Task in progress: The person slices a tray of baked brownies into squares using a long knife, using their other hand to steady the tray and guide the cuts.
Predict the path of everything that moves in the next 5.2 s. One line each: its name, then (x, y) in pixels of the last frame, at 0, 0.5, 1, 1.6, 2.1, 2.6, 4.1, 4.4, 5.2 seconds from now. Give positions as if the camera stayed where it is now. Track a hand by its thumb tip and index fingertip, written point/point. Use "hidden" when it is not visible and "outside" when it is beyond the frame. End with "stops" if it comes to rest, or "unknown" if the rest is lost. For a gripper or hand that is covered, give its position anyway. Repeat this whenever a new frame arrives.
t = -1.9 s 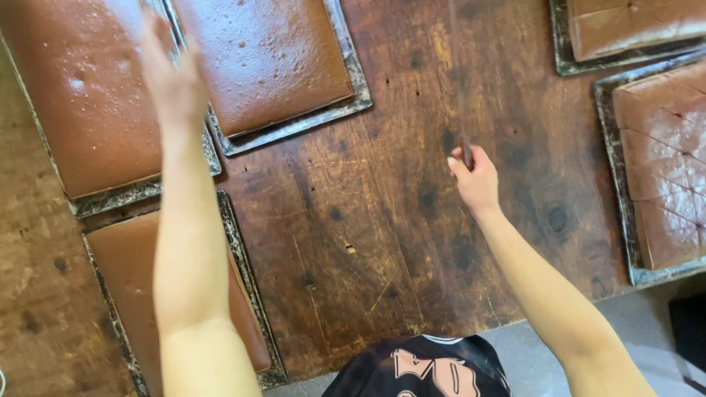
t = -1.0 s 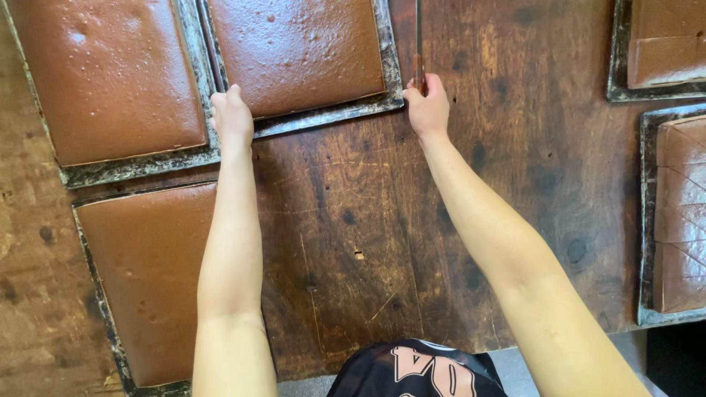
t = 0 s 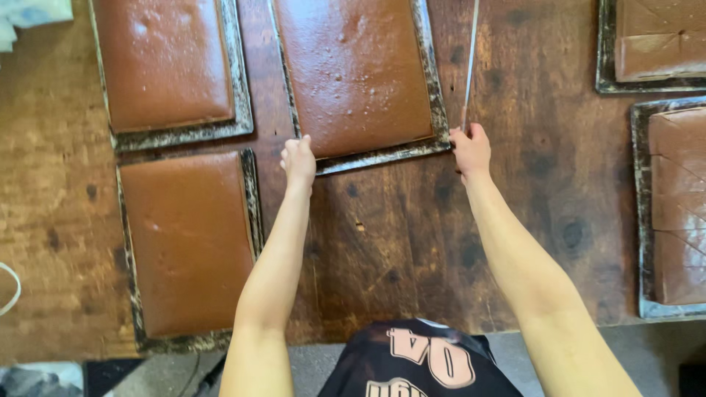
metal tray with brownie slab: (355, 64) (424, 226) (452, 289) (462, 327) (454, 346) stops
long knife with wooden handle: (470, 72) (524, 201) (534, 224) (398, 221) (401, 219) (401, 218) (423, 214) (406, 227) (412, 234)
left hand: (306, 137)/(302, 143) (371, 271)/(363, 275) (398, 315)/(394, 318) (428, 345)/(383, 302) stops
right hand: (453, 133)/(456, 132) (519, 261)/(519, 253) (531, 291)/(539, 282) (425, 247)/(407, 260) (423, 246)/(410, 259) (422, 245)/(411, 257) (446, 244)/(432, 255) (428, 252)/(416, 265) (431, 257)/(423, 272)

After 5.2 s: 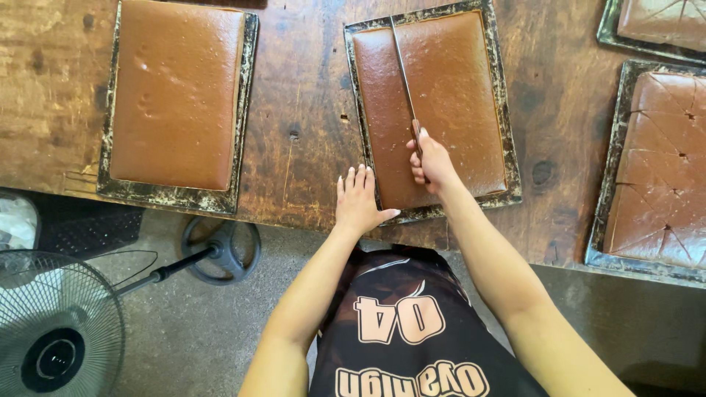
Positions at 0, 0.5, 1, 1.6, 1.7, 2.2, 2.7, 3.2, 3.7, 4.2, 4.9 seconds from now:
long knife with wooden handle: (409, 99) (406, 96) (412, 123) (418, 174) (420, 185) (419, 190) (440, 300) (489, 143) (462, 94) (456, 84) (459, 100)
left hand: (396, 214)/(366, 168) (396, 214)/(367, 169) (399, 214)/(368, 170) (396, 218)/(369, 172) (396, 218)/(368, 173) (395, 217)/(367, 174) (392, 217)/(364, 171) (394, 237)/(371, 180) stops
right hand: (423, 126)/(410, 144) (421, 125)/(408, 144) (427, 156)/(415, 173) (436, 208)/(421, 221) (437, 220)/(422, 232) (436, 230)/(422, 242) (465, 355)/(445, 362) (501, 184)/(480, 195) (477, 127)/(458, 143) (469, 110)/(452, 128) (474, 128)/(459, 146)

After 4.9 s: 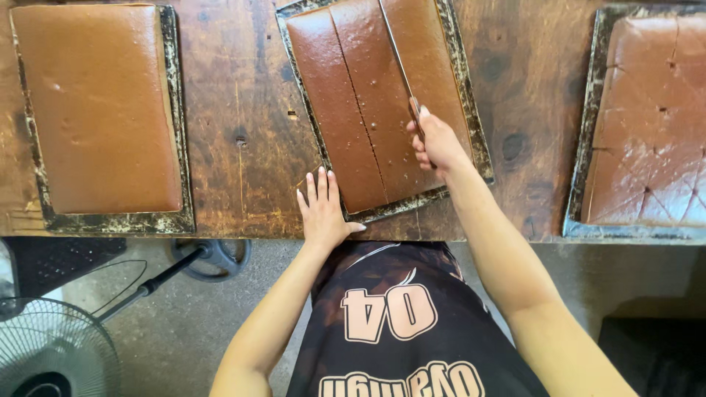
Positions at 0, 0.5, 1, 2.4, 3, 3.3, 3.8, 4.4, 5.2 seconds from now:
metal tray with brownie slab: (382, 104) (382, 104) (382, 104) (409, 105) (431, 109) (442, 109) stops
long knife with wooden handle: (405, 79) (418, 136) (426, 195) (540, 198) (460, 151) (396, 118) (400, 120) (397, 129) (396, 128)
left hand: (363, 230)/(327, 172) (362, 232)/(326, 176) (359, 234)/(324, 179) (282, 104)/(269, 103) (325, 159)/(312, 163) (350, 191)/(341, 188) (351, 198)/(338, 175) (382, 194)/(343, 150) (380, 194)/(344, 149)
right hand: (424, 109)/(411, 129) (439, 169)/(426, 185) (450, 235)/(436, 247) (508, 270)/(511, 253) (463, 209)/(451, 211) (416, 161)/(398, 171) (420, 159)/(403, 171) (415, 167)/(400, 181) (414, 163)/(400, 179)

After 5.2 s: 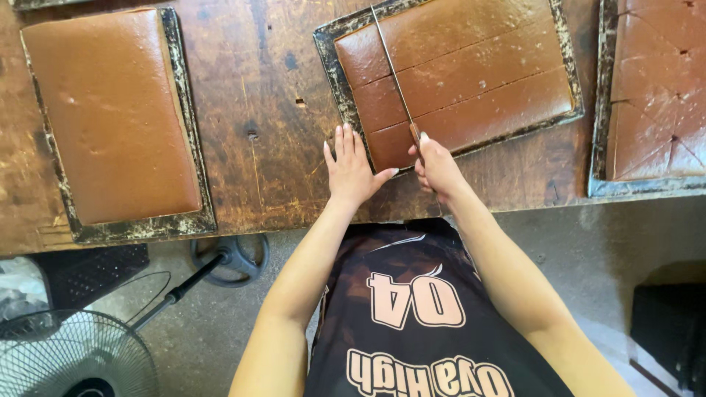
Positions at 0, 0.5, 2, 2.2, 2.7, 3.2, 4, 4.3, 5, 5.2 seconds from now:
long knife with wooden handle: (404, 101) (402, 121) (437, 85) (437, 85) (429, 80) (431, 95) (436, 144) (455, 230) (481, 100) (469, 78)
left hand: (394, 173)/(352, 131) (392, 171)/(349, 130) (400, 178)/(364, 120) (403, 176)/(366, 119) (421, 173)/(387, 112) (421, 167)/(388, 111) (415, 165)/(385, 114) (413, 165)/(385, 115) (412, 165)/(393, 106) (416, 166)/(390, 109)
right hand: (426, 136)/(413, 154) (424, 160)/(412, 175) (461, 120)/(443, 139) (462, 120)/(443, 139) (451, 115)/(436, 133) (453, 129)/(438, 147) (456, 182)/(442, 197) (477, 265)/(461, 277) (494, 143)/(472, 156) (486, 115)/(465, 130)

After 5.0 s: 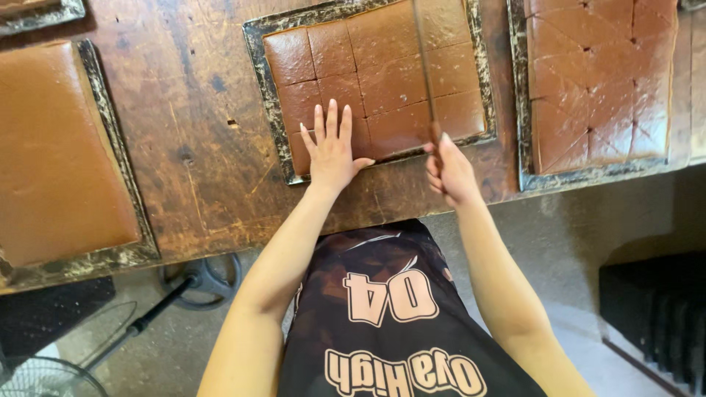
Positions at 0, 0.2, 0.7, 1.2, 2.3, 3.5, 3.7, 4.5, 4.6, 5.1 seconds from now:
long knife with wooden handle: (429, 94) (415, 72) (415, 79) (411, 78) (403, 114) (436, 68) (444, 66) (442, 72) (437, 65) (442, 82)
left hand: (371, 163)/(344, 106) (375, 164)/(341, 109) (375, 155)/(344, 102) (389, 151)/(373, 85) (391, 144)/(376, 86) (392, 150)/(372, 93) (391, 146)/(367, 92) (422, 140)/(415, 74) stops
right hand: (446, 135)/(427, 150) (436, 108)/(418, 125) (435, 117)/(417, 132) (428, 118)/(412, 134) (419, 152)/(406, 166) (454, 111)/(434, 127) (460, 109)/(439, 125) (456, 113)/(438, 130) (450, 106)/(433, 123) (456, 123)/(440, 140)

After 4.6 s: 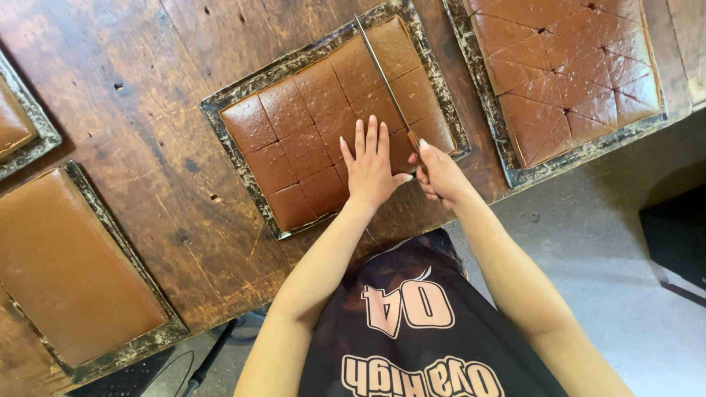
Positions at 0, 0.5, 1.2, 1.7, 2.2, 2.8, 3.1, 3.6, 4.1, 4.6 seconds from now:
metal tray with brownie slab: (338, 119) (338, 119) (338, 119) (338, 119) (340, 130) (349, 138) (361, 136) (355, 140) (336, 130) (332, 128)
long knife with wooden handle: (399, 110) (409, 123) (407, 129) (456, 249) (496, 224) (491, 236) (475, 235) (467, 229) (450, 215) (458, 222)
left hand: (407, 179)/(381, 123) (409, 175)/(383, 122) (404, 175)/(380, 123) (405, 176)/(382, 126) (411, 210)/(412, 183) (415, 221)/(416, 201) (399, 239)/(401, 220) (418, 225)/(407, 216) (408, 187)/(416, 198) (406, 182)/(413, 194)
right hand: (424, 144)/(414, 163) (435, 158)/(425, 176) (432, 166)/(423, 183) (490, 300)/(474, 311) (523, 264)/(504, 276) (523, 271)/(506, 285) (513, 271)/(498, 285) (510, 260)/(498, 274) (492, 248)/(483, 260) (503, 255)/(495, 270)

